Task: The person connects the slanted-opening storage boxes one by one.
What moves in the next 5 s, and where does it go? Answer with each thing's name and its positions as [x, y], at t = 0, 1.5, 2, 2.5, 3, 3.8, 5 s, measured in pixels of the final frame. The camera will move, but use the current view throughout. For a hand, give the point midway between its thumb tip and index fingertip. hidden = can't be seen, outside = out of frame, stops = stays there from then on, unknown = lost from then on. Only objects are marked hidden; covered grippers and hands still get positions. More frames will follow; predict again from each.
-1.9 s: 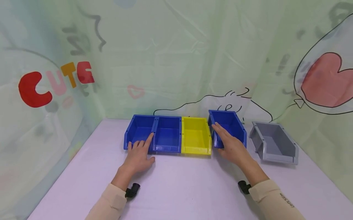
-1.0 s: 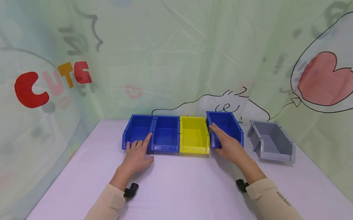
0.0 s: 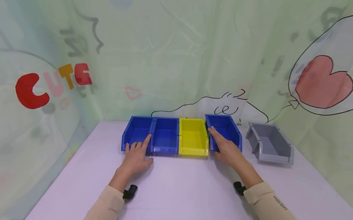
right hand: [220, 140] [219, 144] [219, 144] [219, 145] [219, 145] [217, 145] [247, 140]

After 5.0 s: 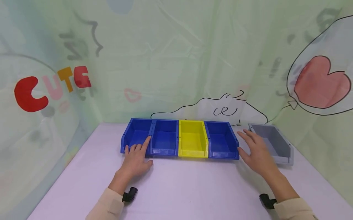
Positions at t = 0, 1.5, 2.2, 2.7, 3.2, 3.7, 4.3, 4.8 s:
gray storage box: [270, 144] [270, 143] [268, 141] [264, 138] [259, 134] [256, 133] [254, 134] [254, 135]
right hand: [246, 141] [264, 148] [264, 145] [260, 144] [255, 140] [252, 139] [251, 139] [249, 140]

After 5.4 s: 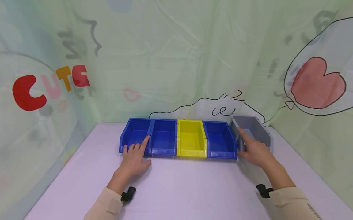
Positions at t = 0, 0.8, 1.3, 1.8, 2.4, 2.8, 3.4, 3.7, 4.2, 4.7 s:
right hand: [246, 140] [243, 145] [243, 145] [243, 146] [244, 146] [243, 146] [243, 147] stops

